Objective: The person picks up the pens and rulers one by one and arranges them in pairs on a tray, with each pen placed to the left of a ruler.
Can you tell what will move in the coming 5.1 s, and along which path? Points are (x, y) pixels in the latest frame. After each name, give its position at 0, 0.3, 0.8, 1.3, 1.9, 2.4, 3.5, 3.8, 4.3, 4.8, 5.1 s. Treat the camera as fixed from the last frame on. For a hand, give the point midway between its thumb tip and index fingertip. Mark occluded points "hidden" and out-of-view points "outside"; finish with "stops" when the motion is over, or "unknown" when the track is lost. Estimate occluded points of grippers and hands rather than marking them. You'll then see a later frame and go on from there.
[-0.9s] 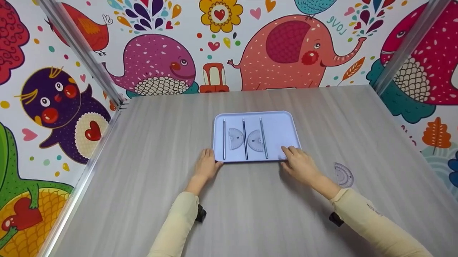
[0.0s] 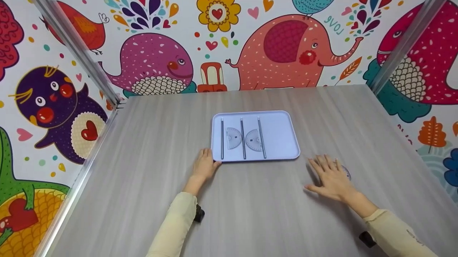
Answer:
clear purple protractor: (345, 173) (344, 173) (343, 173) (342, 172) (340, 171) (332, 175) (314, 176) (311, 175) (305, 171) (299, 167) (296, 163)
right hand: (307, 176) (315, 178) (328, 177) (343, 177) (345, 177) (337, 175) (318, 175) (316, 173) (309, 169) (304, 166) (301, 163)

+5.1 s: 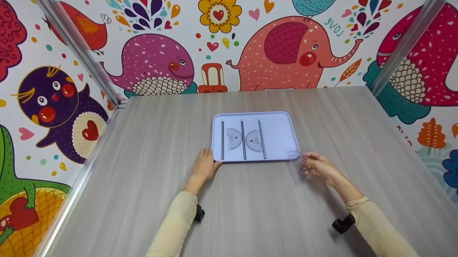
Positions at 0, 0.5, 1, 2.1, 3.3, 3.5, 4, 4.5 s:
clear purple protractor: (296, 163) (289, 157) (284, 153) (280, 141) (277, 138) stops
right hand: (301, 163) (294, 158) (289, 154) (283, 141) (280, 137) (280, 138) (283, 138) (286, 137)

